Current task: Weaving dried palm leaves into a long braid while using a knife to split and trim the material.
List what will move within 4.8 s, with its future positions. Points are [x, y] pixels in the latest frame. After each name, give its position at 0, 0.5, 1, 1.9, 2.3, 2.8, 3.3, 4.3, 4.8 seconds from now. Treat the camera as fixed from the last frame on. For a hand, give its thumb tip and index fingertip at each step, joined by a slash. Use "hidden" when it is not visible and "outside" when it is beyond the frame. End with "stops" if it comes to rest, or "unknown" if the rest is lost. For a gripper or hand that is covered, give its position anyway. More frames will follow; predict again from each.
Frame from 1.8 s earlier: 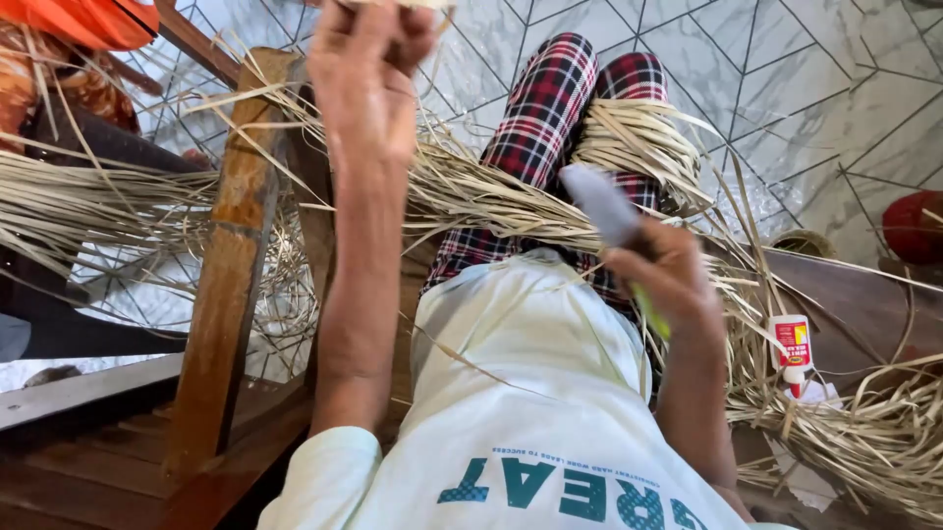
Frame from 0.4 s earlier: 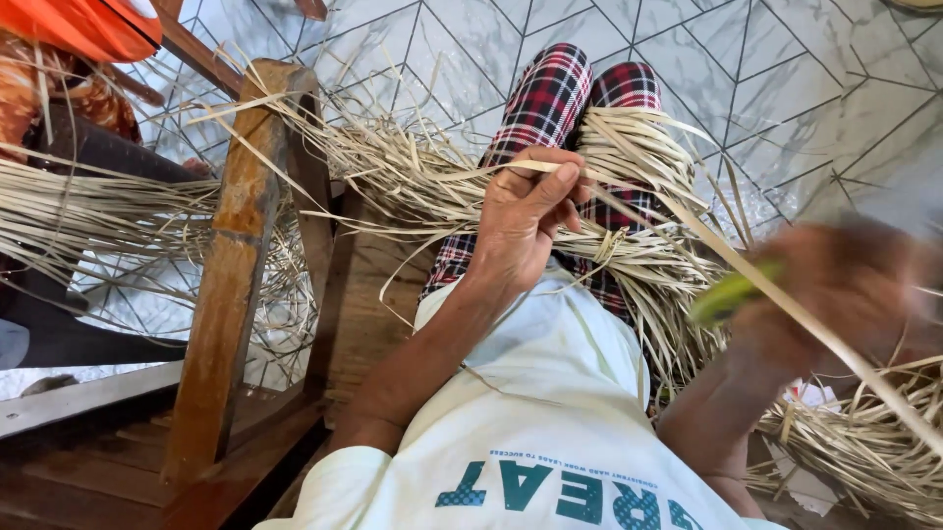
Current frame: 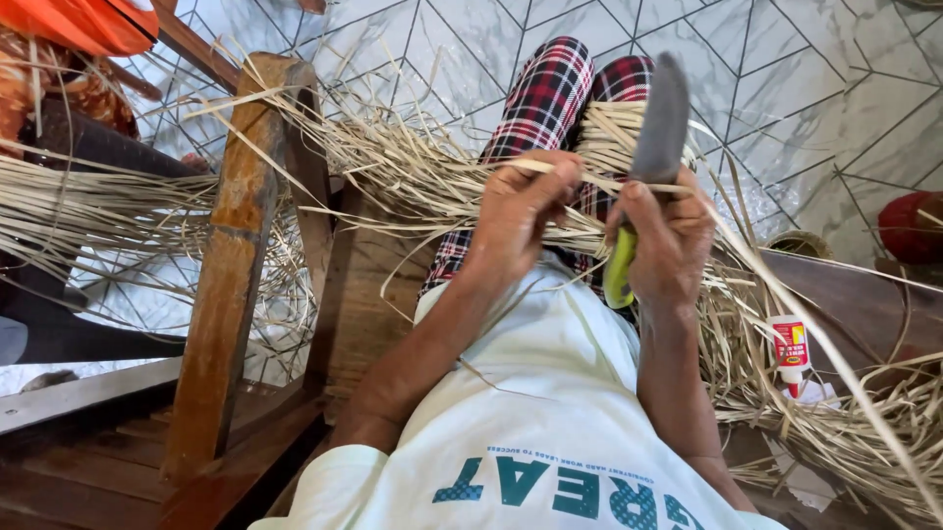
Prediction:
knife with yellow-green handle: [644, 184] [577, 166] [595, 178] [626, 195] [601, 204] [762, 232] [614, 206] [752, 249] [604, 256]
long dried palm leaf strip: [648, 187] [566, 168] [562, 167] [545, 188] [586, 204] [543, 227] [627, 198] [515, 192] [283, 167]
left hand: [570, 167]/[574, 161] [545, 155]/[547, 147] [501, 155]/[496, 147] [457, 156]/[462, 167] [570, 211]/[575, 210] [323, 206]/[323, 214] [399, 158]/[404, 140] [274, 175]/[278, 183] [248, 90]/[262, 115]
right hand: [634, 182]/[628, 176] [565, 170]/[581, 158] [589, 166]/[588, 180] [624, 180]/[620, 194] [588, 203]/[591, 208] [746, 229]/[739, 236] [591, 212]/[604, 216] [765, 211]/[772, 223] [596, 252]/[585, 249]

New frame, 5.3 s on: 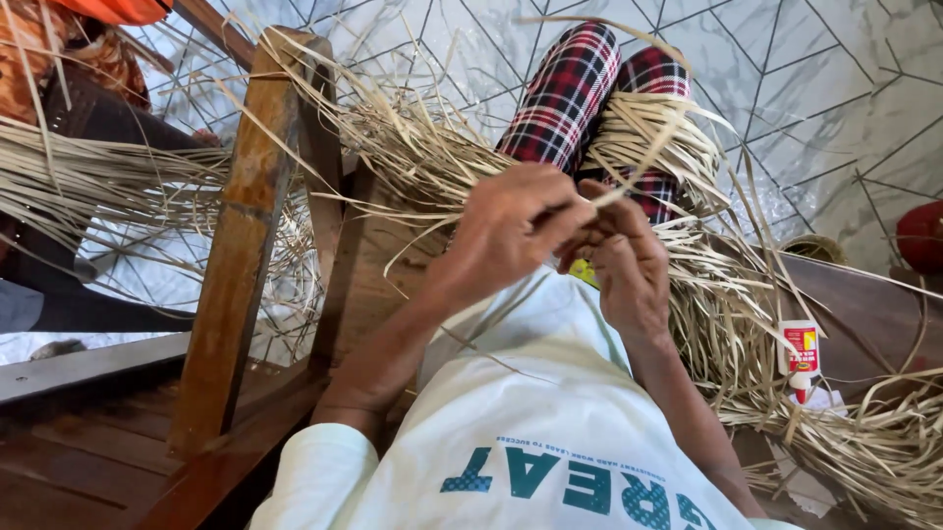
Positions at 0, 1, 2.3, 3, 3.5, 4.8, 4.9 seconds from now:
long dried palm leaf strip: [611, 196] [629, 206] [651, 220] [560, 202] [525, 192] [575, 130] [578, 162]
left hand: [588, 205]/[574, 217] [617, 220]/[600, 224] [264, 172]/[259, 221] [571, 198]/[565, 216] [448, 216]/[443, 237] [581, 128]/[586, 163] [584, 163]/[567, 200]
right hand: [599, 241]/[589, 183] [616, 246]/[557, 246] [833, 144]/[821, 141] [611, 171]/[597, 171] [690, 140]/[676, 141] [618, 171]/[587, 165] [649, 160]/[608, 149]

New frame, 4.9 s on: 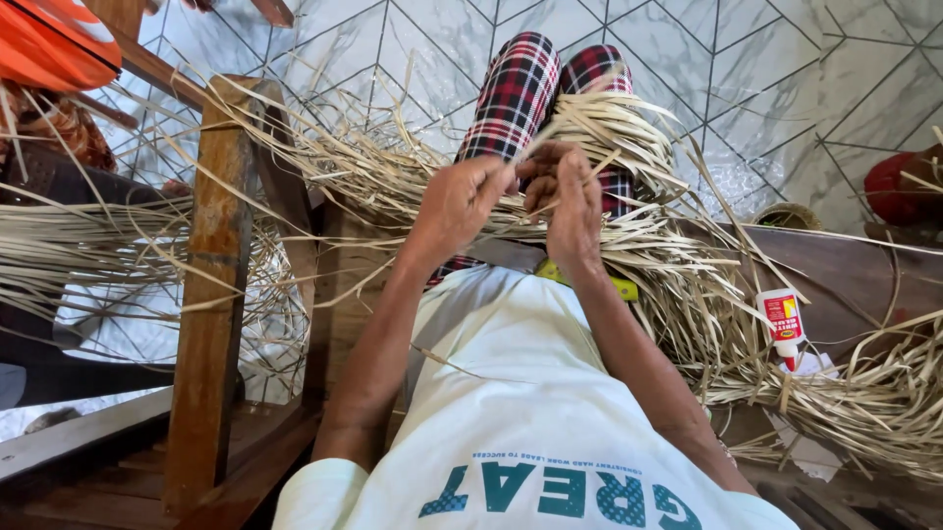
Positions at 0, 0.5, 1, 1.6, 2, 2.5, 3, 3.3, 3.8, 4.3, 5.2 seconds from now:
long dried palm leaf strip: [508, 166] [514, 205] [513, 205] [513, 203] [513, 206] [514, 210] [513, 211] [506, 211] [514, 196] [530, 182] [546, 191]
left hand: [510, 167]/[504, 204] [512, 205]/[493, 236] [518, 212]/[508, 237] [516, 205]/[511, 233] [519, 209]/[511, 238] [513, 213]/[512, 237] [511, 216]/[512, 234] [498, 215]/[500, 228] [464, 209]/[470, 215] [433, 212]/[432, 208] [386, 211]/[380, 212]
right hand: [577, 155]/[539, 149] [587, 150]/[543, 156] [604, 142]/[562, 149] [565, 170]/[534, 164] [561, 174]/[526, 166] [562, 176]/[526, 167] [556, 176]/[532, 181] [583, 163]/[562, 173] [670, 138]/[643, 139] [748, 122]/[726, 126] [833, 159]/[811, 156]

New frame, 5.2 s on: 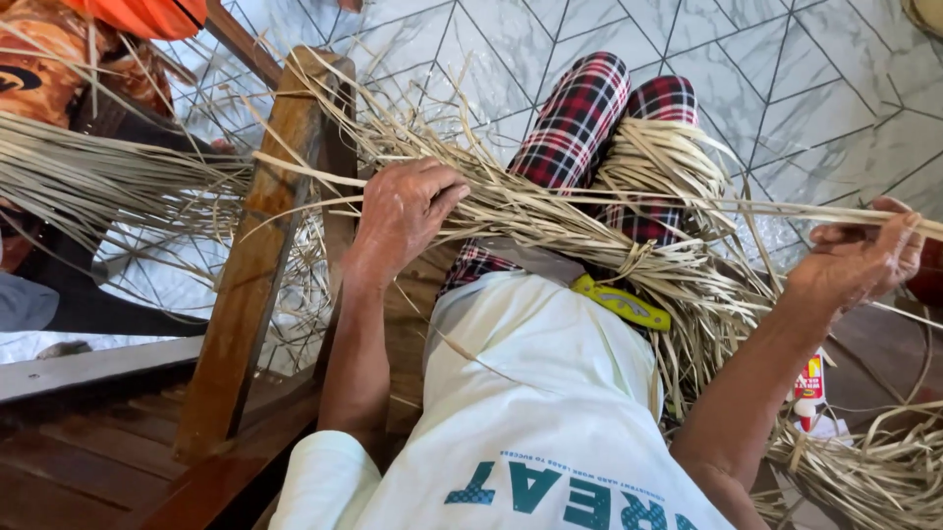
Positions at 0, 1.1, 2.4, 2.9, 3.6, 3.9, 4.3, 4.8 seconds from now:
long dried palm leaf strip: [619, 199] [607, 197] [597, 205] [562, 204] [544, 210] [521, 204] [485, 199] [481, 211]
left hand: [464, 192]/[459, 191] [451, 186]/[447, 178] [524, 194]/[523, 216] [549, 229]/[542, 231] [474, 171]/[475, 185] [375, 140]/[375, 148] [347, 160]/[346, 123] [312, 132]/[300, 89]
right hand: [916, 214]/[891, 208] [929, 227]/[908, 223] [683, 223]/[669, 185] [575, 229]/[560, 219] [617, 228]/[611, 220] [661, 215]/[655, 211] [664, 214]/[659, 209] [635, 208]/[635, 202]

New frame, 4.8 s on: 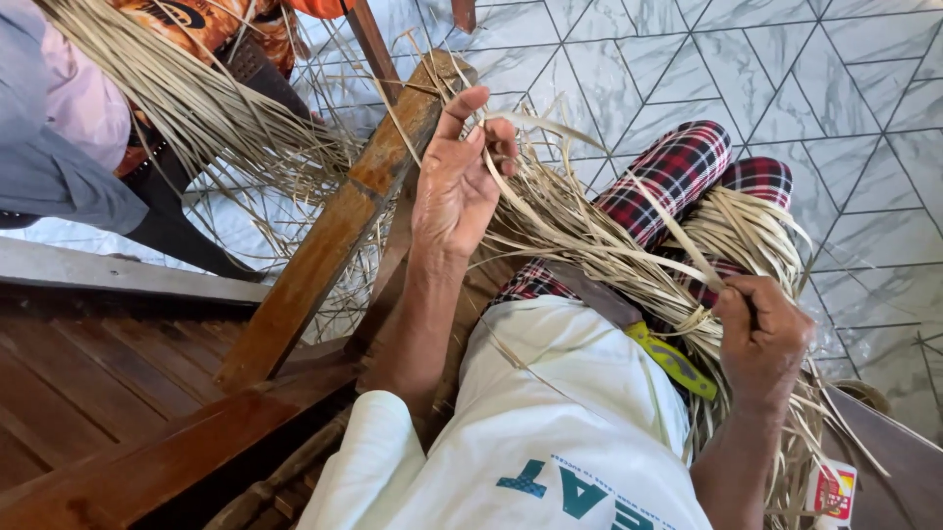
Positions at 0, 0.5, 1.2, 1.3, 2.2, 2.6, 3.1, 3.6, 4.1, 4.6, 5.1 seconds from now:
knife with yellow-green handle: [635, 327] [635, 327] [635, 327] [635, 327] [635, 327] [635, 327] [628, 325] [648, 356] [690, 335] [671, 333] [681, 339]
long dried palm leaf strip: [589, 246] [611, 219] [634, 220] [623, 216] [585, 207] [569, 180] [569, 184] [569, 184] [604, 174] [632, 196] [645, 210]
left hand: [479, 136]/[477, 97] [483, 129]/[471, 95] [639, 245]/[657, 239] [631, 231]/[651, 233] [559, 123]/[582, 135] [551, 109]/[571, 124] [570, 127]/[597, 139] [573, 132]/[594, 144] [609, 174]/[622, 176] [634, 195]/[643, 199] [644, 213]/[644, 218]
right hand: [729, 283]/[729, 278] [731, 287]/[725, 291] [658, 251]/[648, 262] [644, 257]/[634, 267] [630, 303]/[626, 303] [664, 321]/[670, 312] [625, 339]/[636, 306] [646, 364]/[649, 360] [674, 343]/[677, 328] [676, 333]/[672, 314] [697, 318]/[654, 306]

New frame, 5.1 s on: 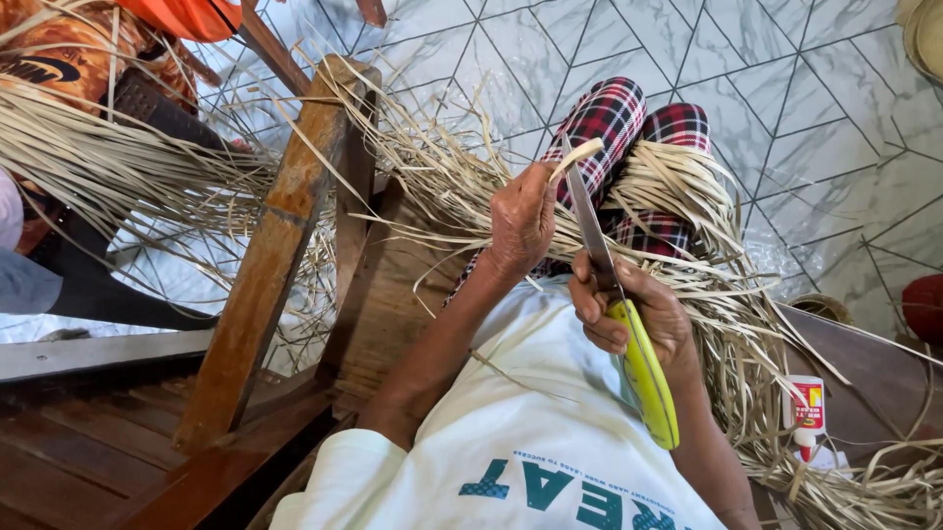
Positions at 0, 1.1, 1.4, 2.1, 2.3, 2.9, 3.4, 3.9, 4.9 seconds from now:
knife with yellow-green handle: [614, 291] [619, 291] [640, 291] [641, 236] [645, 233] [789, 250] [585, 327] [561, 284] [561, 284]
long dried palm leaf strip: [558, 171] [559, 156] [564, 160] [600, 199] [603, 206] [523, 166] [508, 162] [535, 155] [620, 152]
left hand: [558, 174]/[559, 179] [557, 170]/[564, 180] [560, 166]/[567, 176] [588, 201]/[582, 210] [594, 210]/[582, 219] [513, 172]/[513, 172] [507, 104]/[534, 110] [489, 86]/[519, 89] [476, 4]/[480, 23]
right hand: [626, 267]/[584, 265] [616, 283]/[585, 262] [616, 289]/[638, 264] [619, 227]/[636, 217] [628, 220]/[639, 218] [793, 242]/[802, 252] [569, 323]/[576, 320] [546, 292]/[546, 284] [741, 261]/[733, 264]

